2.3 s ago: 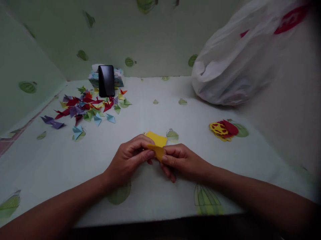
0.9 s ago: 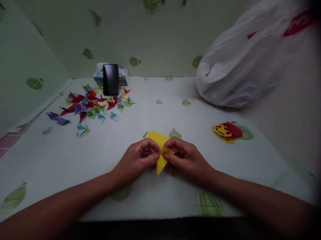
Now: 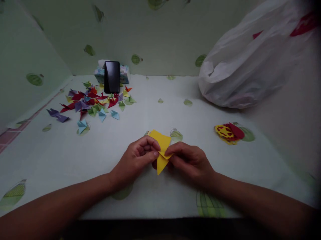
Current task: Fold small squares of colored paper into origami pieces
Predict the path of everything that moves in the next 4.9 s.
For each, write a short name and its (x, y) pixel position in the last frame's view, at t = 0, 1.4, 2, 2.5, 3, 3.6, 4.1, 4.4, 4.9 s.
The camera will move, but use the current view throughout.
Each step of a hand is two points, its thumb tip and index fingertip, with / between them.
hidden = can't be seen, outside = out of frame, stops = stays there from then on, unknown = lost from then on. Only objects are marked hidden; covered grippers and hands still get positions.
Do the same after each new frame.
folded yellow origami paper: (163, 161) (161, 162) (161, 157) (162, 157) (161, 155) (161, 154) (160, 155) (160, 156) (161, 157)
left hand: (161, 153)/(159, 152) (165, 157)/(162, 154) (158, 148)/(159, 148) (158, 148)/(158, 142) (161, 148)/(157, 156) stops
right hand: (170, 156)/(167, 157) (166, 158)/(168, 156) (169, 157)/(169, 156) (171, 155)/(171, 155) (170, 154)/(169, 153) (167, 151)/(169, 153) (169, 147)/(170, 156) (170, 147)/(171, 156) (169, 150)/(170, 155)

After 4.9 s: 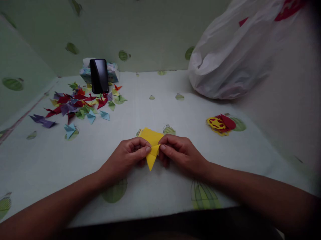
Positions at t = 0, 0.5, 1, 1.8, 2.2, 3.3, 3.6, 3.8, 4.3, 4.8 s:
folded yellow origami paper: (152, 155) (151, 159) (152, 163) (152, 163) (152, 158) (153, 155) (152, 158) (152, 156) (152, 153) (153, 152)
left hand: (153, 148)/(150, 153) (152, 151)/(150, 156) (155, 153)/(153, 159) (156, 156)/(153, 161) (154, 151)/(151, 155) (152, 148)/(150, 153) (153, 150)/(150, 156) (153, 148)/(150, 154) (151, 146)/(148, 154) (151, 146)/(149, 155)
right hand: (159, 148)/(161, 153) (160, 144)/(161, 155) (155, 153)/(164, 164) (154, 154)/(163, 163) (153, 154)/(160, 160) (152, 156)/(156, 162) (153, 153)/(158, 163) (154, 152)/(156, 160) (152, 161)/(154, 160) (153, 160)/(151, 159)

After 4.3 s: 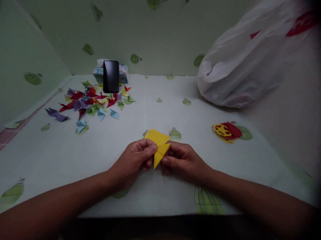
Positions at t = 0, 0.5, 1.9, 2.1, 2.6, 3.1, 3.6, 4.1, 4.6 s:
folded yellow origami paper: (160, 153) (161, 152) (166, 157) (165, 158) (165, 159) (168, 160) stops
left hand: (159, 146)/(156, 154) (159, 146)/(157, 155) (164, 153)/(159, 149) (164, 154)/(159, 152) (163, 152)/(162, 150) (164, 154)/(162, 152) (164, 155)/(164, 154) (162, 153)/(162, 156) (161, 154)/(161, 157)
right hand: (160, 160)/(161, 160) (161, 159)/(159, 159) (167, 157)/(163, 159) (167, 156)/(163, 160) (167, 156)/(164, 161) (167, 155)/(163, 153) (168, 154)/(163, 157) (172, 152)/(165, 153) (170, 154)/(165, 155)

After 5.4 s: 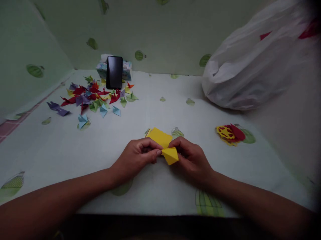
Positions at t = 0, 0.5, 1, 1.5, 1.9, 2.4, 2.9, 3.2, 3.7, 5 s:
folded yellow origami paper: (170, 155) (170, 153) (169, 151) (167, 161) (169, 163) (166, 156) (165, 150) (166, 147) (165, 145) (161, 150)
left hand: (162, 152)/(162, 152) (162, 152)/(163, 152) (162, 148)/(164, 151) (167, 156)/(165, 154) (168, 163)/(165, 156) (164, 157)/(163, 152) (161, 150)/(159, 155) stops
right hand: (171, 152)/(170, 153) (167, 153)/(170, 155) (167, 151)/(168, 151) (170, 156)/(170, 156) (171, 158)/(169, 159) (168, 159)/(167, 155) (168, 152)/(169, 147) (170, 149)/(173, 146) (172, 147)/(173, 146) (167, 153)/(161, 156)

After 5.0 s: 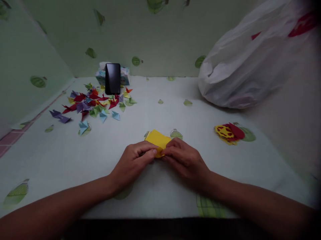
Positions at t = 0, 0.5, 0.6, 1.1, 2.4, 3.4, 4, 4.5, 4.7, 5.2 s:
folded yellow origami paper: (160, 153) (160, 158) (159, 159) (157, 159) (157, 164) (163, 161) stops
left hand: (159, 151)/(165, 156) (159, 153)/(160, 157) (159, 153)/(160, 157) (157, 152)/(159, 157) (157, 154)/(159, 159) (161, 158)/(162, 162) (161, 158)/(161, 163) (162, 157)/(163, 162) (163, 158)/(163, 163) (162, 156)/(161, 160)
right hand: (165, 155)/(160, 158) (165, 156)/(163, 162) (165, 157)/(163, 163) (162, 163)/(160, 164) (162, 165)/(158, 164) (168, 159)/(171, 164) (168, 160)/(171, 165) (167, 159)/(171, 165) (167, 159)/(171, 165) (165, 157)/(167, 161)

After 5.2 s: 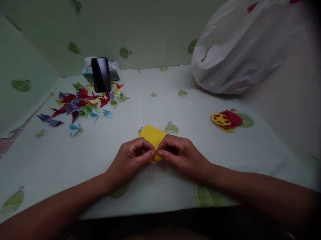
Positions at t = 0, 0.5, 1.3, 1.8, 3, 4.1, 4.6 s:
folded yellow origami paper: (156, 157) (157, 156) (156, 156) (156, 157) (157, 153) (157, 148) (157, 151)
left hand: (155, 152)/(155, 155) (156, 152)/(154, 155) (156, 153)/(156, 154) (156, 151)/(155, 155) (154, 148)/(153, 153) (153, 149)/(152, 149) (152, 151)/(151, 153)
right hand: (158, 152)/(161, 156) (159, 152)/(161, 155) (160, 152)/(163, 157) (158, 152)/(162, 157) (152, 156)/(159, 161) (163, 145)/(163, 151) (162, 146)/(163, 152)

